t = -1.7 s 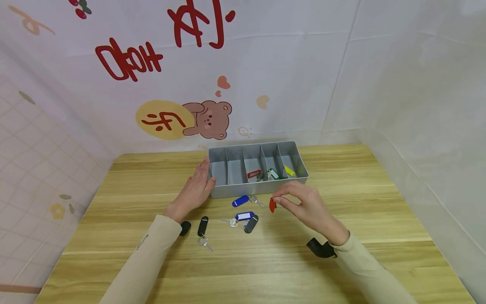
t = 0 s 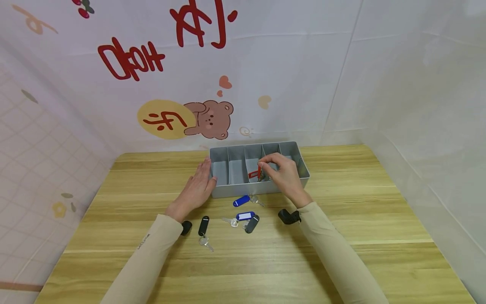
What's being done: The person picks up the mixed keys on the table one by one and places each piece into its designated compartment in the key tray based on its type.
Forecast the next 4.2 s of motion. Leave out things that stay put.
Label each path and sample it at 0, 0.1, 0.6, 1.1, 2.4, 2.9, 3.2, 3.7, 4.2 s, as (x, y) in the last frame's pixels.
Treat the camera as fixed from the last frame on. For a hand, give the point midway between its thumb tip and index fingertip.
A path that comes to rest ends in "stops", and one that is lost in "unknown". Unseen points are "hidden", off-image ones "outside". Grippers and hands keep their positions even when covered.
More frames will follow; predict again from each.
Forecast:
right hand: (260, 165) (260, 165) (258, 167) (258, 167) (298, 168) stops

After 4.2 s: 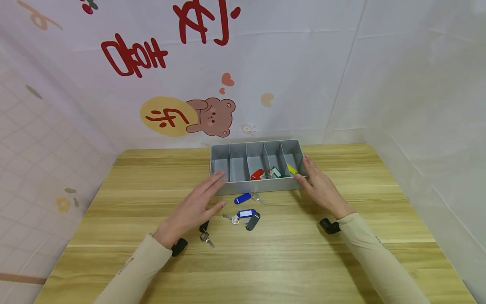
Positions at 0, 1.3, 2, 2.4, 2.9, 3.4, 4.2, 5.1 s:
key with blue tag: (242, 215) (245, 215) (244, 215) (242, 217) (232, 216) (234, 203) (238, 172) (239, 171)
left hand: (227, 193) (242, 218) (240, 220) (237, 221) (236, 213) (237, 199) (239, 165) (242, 162)

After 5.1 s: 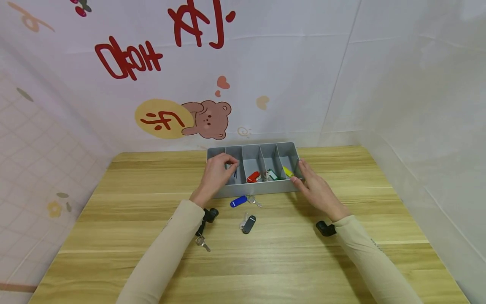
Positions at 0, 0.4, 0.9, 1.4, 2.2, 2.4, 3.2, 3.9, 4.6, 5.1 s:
key with blue tag: (242, 201) (242, 201) (242, 201) (242, 201) (242, 201) (242, 201) (249, 208) (244, 212) (246, 213) (240, 219)
left hand: (238, 164) (235, 167) (233, 159) (240, 179) (255, 213) (254, 216) (250, 223) (251, 211) (250, 215) (249, 216)

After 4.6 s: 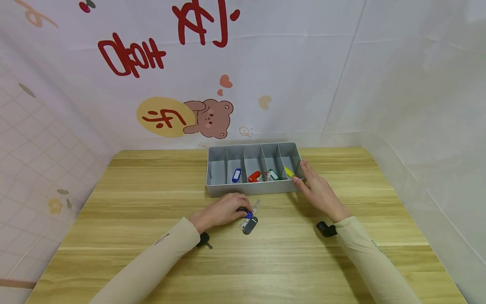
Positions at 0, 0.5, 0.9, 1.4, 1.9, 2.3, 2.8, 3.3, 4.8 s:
key with blue tag: (249, 213) (244, 218) (242, 217) (243, 208) (241, 194) (242, 181) (240, 171) (239, 170) (239, 175)
left hand: (251, 215) (250, 216) (248, 213) (244, 203) (242, 189) (241, 174) (239, 163) stops

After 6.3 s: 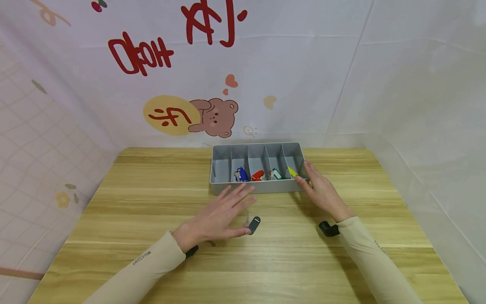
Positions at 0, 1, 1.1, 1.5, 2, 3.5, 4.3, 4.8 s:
key with black tag: (254, 225) (254, 225) (254, 225) (253, 225) (253, 225) (242, 209) (231, 184) (224, 173)
left hand: (254, 215) (254, 232) (252, 233) (250, 232) (249, 233) (242, 209) (231, 180) (224, 167)

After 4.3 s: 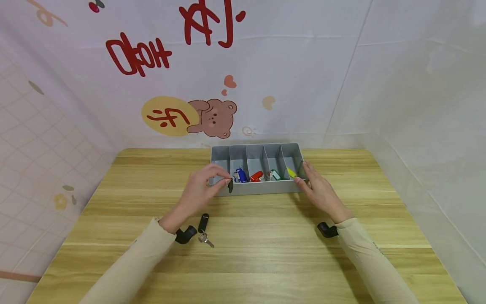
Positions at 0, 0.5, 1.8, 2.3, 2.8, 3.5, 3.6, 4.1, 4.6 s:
key with black tag: (230, 185) (223, 174) (219, 176) (224, 174) stops
left hand: (230, 181) (223, 168) (219, 172) (213, 166) (210, 190) (209, 220) (208, 222) (207, 232) (204, 236)

